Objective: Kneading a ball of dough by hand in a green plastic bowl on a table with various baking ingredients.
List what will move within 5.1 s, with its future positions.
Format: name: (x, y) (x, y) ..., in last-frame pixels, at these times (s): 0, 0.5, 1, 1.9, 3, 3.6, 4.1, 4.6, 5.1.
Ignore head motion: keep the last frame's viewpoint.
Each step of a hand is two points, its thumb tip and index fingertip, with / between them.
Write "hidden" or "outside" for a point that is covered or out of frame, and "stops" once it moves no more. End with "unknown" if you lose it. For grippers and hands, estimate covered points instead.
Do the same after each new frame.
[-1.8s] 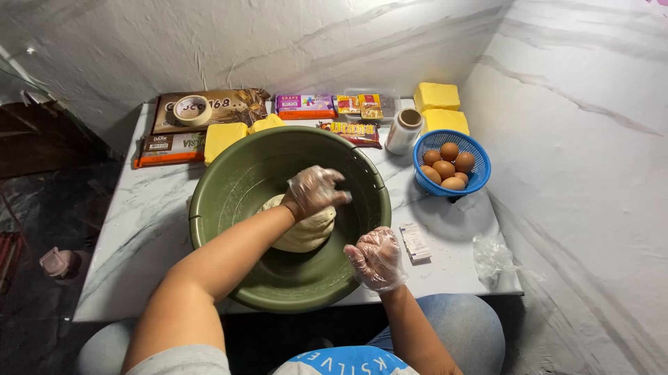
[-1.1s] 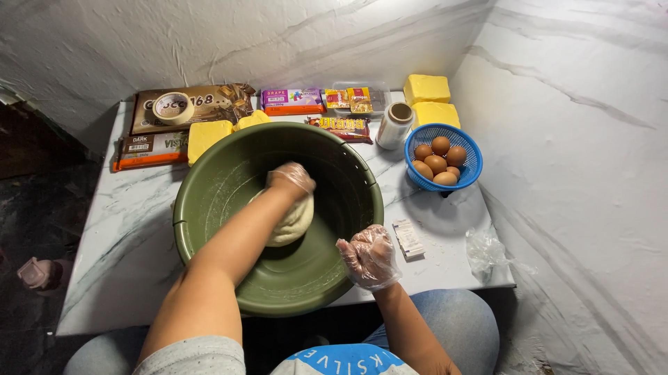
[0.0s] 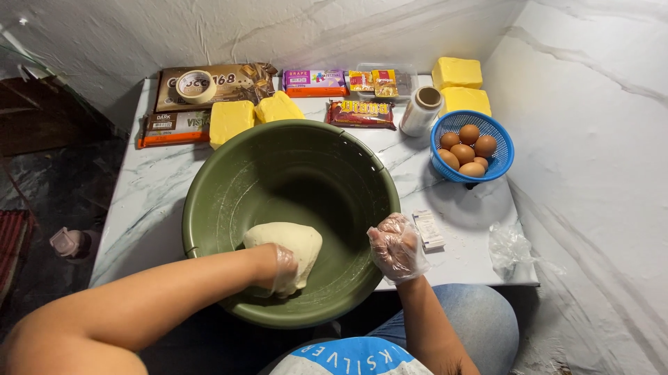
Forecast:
ball of dough: (284, 253) (304, 214) (310, 206) (292, 191) (292, 213) (287, 218) (298, 241) (308, 225) (307, 222)
green plastic bowl: (291, 223) (308, 196) (303, 202) (305, 203) (300, 208) (298, 219) (292, 226) (298, 215) (296, 225)
left hand: (280, 289)/(285, 268) (333, 250)/(339, 240) (365, 173)/(351, 155) (312, 150)/(291, 150) (310, 198)/(339, 192) (291, 217)/(275, 206) (308, 279)/(320, 233) (352, 214)/(336, 218) (332, 201)/(333, 182)
right hand: (369, 232)/(384, 254) (360, 246)/(384, 257) (355, 249)/(381, 264) (361, 237)/(381, 260) (370, 232)/(387, 255) (373, 235)/(385, 254) (375, 236)/(389, 261) (370, 242)/(388, 250) (365, 252)/(383, 271)

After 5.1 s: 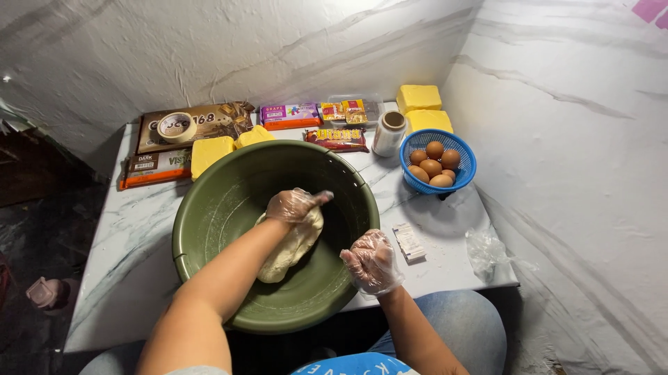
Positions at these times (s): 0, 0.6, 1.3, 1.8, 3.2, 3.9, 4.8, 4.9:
green plastic bowl: (277, 236) (277, 233) (271, 246) (273, 246) (274, 224) (279, 223) stops
left hand: (314, 217)/(313, 200) (292, 226)/(324, 236) (267, 243)/(266, 231) (300, 272)/(297, 251) (303, 221)/(325, 212) (303, 231)/(286, 209) (315, 223)/(324, 217) (322, 220)/(320, 212)
right hand: (344, 255)/(363, 273) (346, 248)/(361, 263) (360, 239)/(359, 245) (355, 248)/(370, 261) (359, 246)/(344, 243) (348, 246)/(358, 264) (348, 243)/(357, 255) (353, 241)/(358, 234)

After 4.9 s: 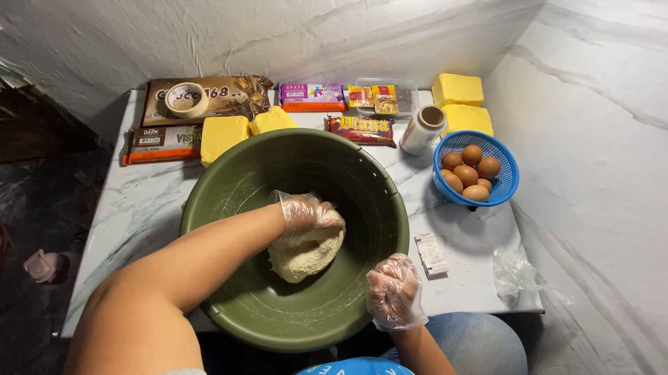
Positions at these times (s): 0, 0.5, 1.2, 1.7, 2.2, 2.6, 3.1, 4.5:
ball of dough: (307, 245) (309, 236) (308, 236) (315, 224) (319, 227) (310, 249) (304, 242) (316, 231)
green plastic bowl: (294, 239) (295, 236) (296, 235) (301, 220) (301, 233) (294, 238) (293, 230) (305, 236)
left hand: (338, 228)/(335, 215) (320, 226)/(315, 205) (281, 279)/(337, 244) (318, 229)/(331, 189) (331, 230)/(319, 209) (346, 270)/(331, 247) (300, 294)/(298, 265) (312, 274)/(299, 255)
right hand: (377, 271)/(386, 269) (372, 271)/(385, 294) (381, 267)/(384, 287) (371, 274)/(380, 286) (351, 295)/(370, 307) (359, 287)/(374, 305) (343, 291)/(366, 307) (348, 288)/(373, 311)

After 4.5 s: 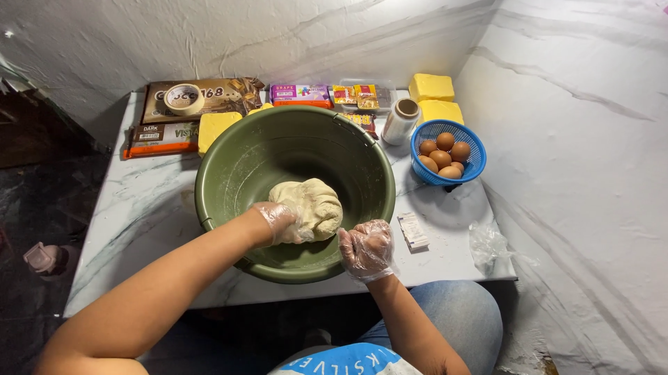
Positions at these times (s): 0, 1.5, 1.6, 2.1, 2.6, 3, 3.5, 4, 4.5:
ball of dough: (306, 210) (306, 210) (309, 210) (313, 213) (302, 217) (285, 226) (293, 224) (309, 220) (326, 228)
green plastic bowl: (295, 194) (294, 195) (294, 194) (296, 191) (294, 185) (278, 188) (282, 189) (287, 191) (310, 200)
left hand: (302, 248)/(290, 235) (315, 125)/(347, 151) (338, 148)/(346, 148) (356, 189)/(324, 185) (335, 225)/(313, 212) (279, 245)/(273, 234) (287, 207)/(297, 185) (314, 207)/(312, 196) (360, 220)/(351, 208)
right hand: (333, 235)/(355, 258) (331, 241)/(353, 260) (334, 239)/(355, 258) (292, 279)/(320, 265) (308, 251)/(314, 257) (325, 227)/(349, 234) (349, 206)/(363, 215) (369, 190)/(370, 163) (381, 185)/(393, 165)

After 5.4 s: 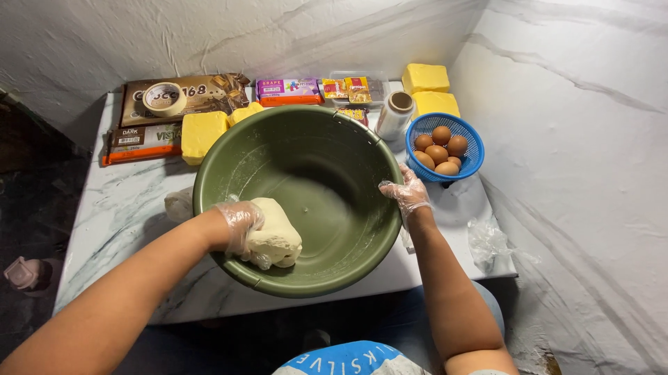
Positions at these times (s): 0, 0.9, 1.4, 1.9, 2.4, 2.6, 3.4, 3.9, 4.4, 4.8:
ball of dough: (268, 232) (312, 220) (303, 224) (296, 214) (278, 234) (254, 224) (280, 221) (295, 217) (291, 213) (291, 205)
left hand: (246, 258)/(254, 244) (309, 209)/(313, 197) (319, 215)/(329, 182) (333, 228)/(338, 206) (272, 245)/(285, 235) (241, 228)/(238, 216) (270, 210)/(276, 199) (306, 203)/(310, 189) (308, 246)/(351, 217) (320, 244)/(355, 215)
right hand: (375, 190)/(387, 166) (371, 188)/(381, 176) stops

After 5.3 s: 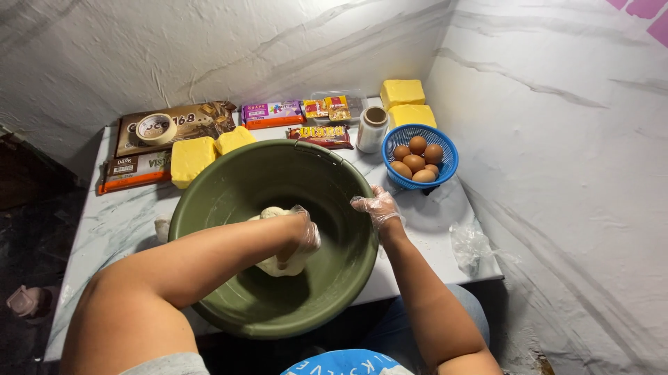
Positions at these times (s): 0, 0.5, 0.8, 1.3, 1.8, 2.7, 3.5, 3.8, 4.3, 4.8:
ball of dough: (281, 243) (270, 245) (267, 242) (263, 246) (271, 250) (286, 245) (289, 234) (283, 212) (284, 230) (281, 231)
left hand: (303, 249)/(313, 248) (295, 249)/(297, 254) (318, 261)/(312, 265) (260, 259)/(262, 256) (253, 245)/(250, 236) (296, 273)/(303, 231) (310, 251)/(314, 226) (300, 186)/(291, 189) (293, 201)/(288, 209) (277, 220)/(235, 161)

